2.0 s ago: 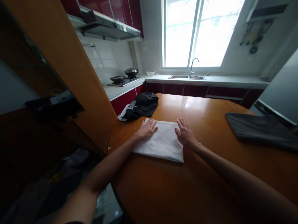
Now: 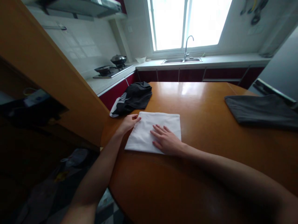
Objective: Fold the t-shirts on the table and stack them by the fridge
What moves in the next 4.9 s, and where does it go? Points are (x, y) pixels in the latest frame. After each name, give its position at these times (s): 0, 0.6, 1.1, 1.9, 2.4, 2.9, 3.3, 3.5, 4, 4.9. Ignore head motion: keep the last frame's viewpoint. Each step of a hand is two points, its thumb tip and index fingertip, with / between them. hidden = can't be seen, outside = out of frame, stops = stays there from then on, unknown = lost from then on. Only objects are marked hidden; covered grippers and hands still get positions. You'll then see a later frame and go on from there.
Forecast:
folded white t-shirt: (155, 131) (155, 133) (153, 133) (208, 130) (288, 96) (267, 104) (265, 106) (264, 105) (263, 108) (263, 108)
left hand: (142, 118)/(140, 116) (141, 123)/(138, 124) (141, 120)/(139, 115) (185, 118)/(181, 109) (243, 96)/(245, 84) (238, 97)/(232, 90) (236, 98)/(231, 92) (238, 94)/(236, 87) (254, 98)/(247, 93) (202, 101)/(197, 98)
right hand: (154, 141)/(151, 130) (181, 123)/(180, 122) (176, 128)/(177, 130) (230, 125)/(228, 121) outside (285, 96)/(282, 96) (280, 99)/(281, 100) (279, 93)/(280, 89) (259, 94)/(260, 90) (243, 83)/(243, 78)

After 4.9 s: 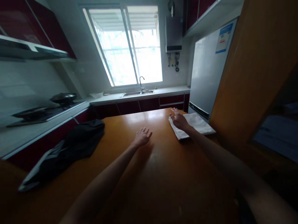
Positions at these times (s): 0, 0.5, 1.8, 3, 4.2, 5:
black Nike t-shirt: (83, 139) (83, 139) (91, 142) (127, 140) (136, 138) (134, 142)
left hand: (151, 132)/(149, 129) (134, 151)/(132, 145) (110, 153)/(108, 155) (128, 150)/(132, 147) (104, 154)/(103, 153) (107, 154)/(109, 151)
right hand: (171, 114)/(171, 110) (140, 144)/(142, 137) (142, 151)/(143, 145) (151, 138)/(153, 137) (134, 159)/(139, 159) (135, 157)/(137, 156)

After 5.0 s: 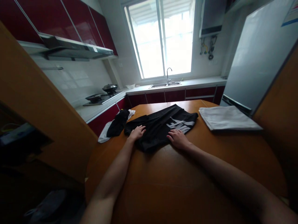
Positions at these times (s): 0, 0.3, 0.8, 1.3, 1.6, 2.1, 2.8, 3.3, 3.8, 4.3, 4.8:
black Nike t-shirt: (161, 126) (159, 127) (162, 128) (163, 127) (164, 127) (163, 129) (163, 125) (166, 138) (166, 147) (171, 151) (170, 152)
left hand: (146, 130)/(146, 127) (150, 130)/(145, 132) (147, 130)/(147, 127) (145, 130)/(145, 127) (144, 137)/(146, 132) (144, 146)/(148, 142) (136, 139)/(139, 138) (143, 142)/(146, 138) (142, 152)/(144, 145) (113, 151)/(117, 142) (148, 128)/(149, 126)
right hand: (168, 135)/(169, 135) (166, 136)/(165, 135) (174, 128)/(176, 135) (169, 147)/(169, 140) (180, 143)/(177, 141) (193, 137)/(188, 133) (196, 128)/(192, 127) (193, 153)/(189, 143) (206, 149)/(202, 140) (216, 154)/(213, 142) (189, 117)/(187, 115)

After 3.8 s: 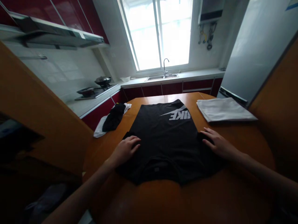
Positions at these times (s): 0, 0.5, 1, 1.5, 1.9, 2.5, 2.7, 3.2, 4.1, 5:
left hand: (139, 146)/(141, 139) (109, 146)/(113, 136) (145, 122)/(146, 120) (145, 120)/(145, 116) (142, 121)/(143, 117) (146, 109)/(144, 107) (147, 109)/(145, 107) (156, 119)/(155, 114) (161, 152)/(162, 141) (172, 166)/(171, 145)
right hand: (203, 141)/(199, 133) (212, 145)/(210, 135) (186, 110)/(185, 108) (182, 103)/(180, 100) (182, 99)/(180, 98) (176, 105)/(179, 102) (175, 106)/(179, 104) (168, 113)/(170, 109) (177, 152)/(173, 140) (177, 172)/(173, 151)

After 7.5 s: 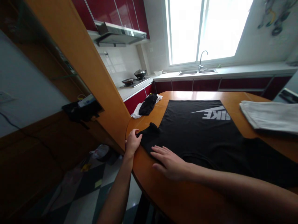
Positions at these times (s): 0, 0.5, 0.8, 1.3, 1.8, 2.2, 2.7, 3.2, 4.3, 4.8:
black Nike t-shirt: (199, 136) (205, 139) (203, 135) stops
left hand: (141, 134)/(139, 130) (169, 123)/(170, 118) (158, 123)/(161, 122) (171, 134)/(173, 127) (159, 135)/(162, 129) (158, 141)/(160, 132) (157, 131)/(159, 123) (168, 131)/(170, 124) (175, 127)/(176, 121) (182, 130)/(182, 122)
right hand: (154, 166)/(150, 154) (175, 131)/(172, 127) (173, 135)/(170, 135) (178, 141)/(174, 134) (174, 144)/(172, 137) (176, 142)/(173, 137) (178, 142)/(174, 133) (177, 142)/(175, 135) (183, 133)/(182, 133) outside

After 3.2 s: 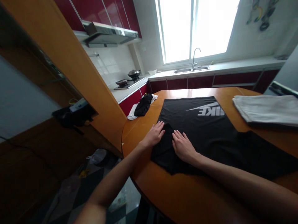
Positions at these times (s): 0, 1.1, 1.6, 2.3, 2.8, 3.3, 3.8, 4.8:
black Nike t-shirt: (197, 134) (197, 134) (197, 134) (199, 132) (196, 130) (194, 130) (193, 130) (187, 130)
left hand: (164, 130)/(166, 123) (171, 125)/(172, 119) (178, 128)/(178, 120) (183, 134)/(184, 127) (218, 152)/(226, 148) (245, 184)/(253, 168) (229, 135)/(229, 130) (213, 136)/(218, 132)
right hand: (173, 141)/(171, 133) (178, 131)/(178, 131) (291, 143)/(293, 142) (291, 155)/(295, 157) (293, 155)/(291, 154) (294, 156)/(291, 154) (268, 133)/(266, 129) (226, 131)/(221, 126)

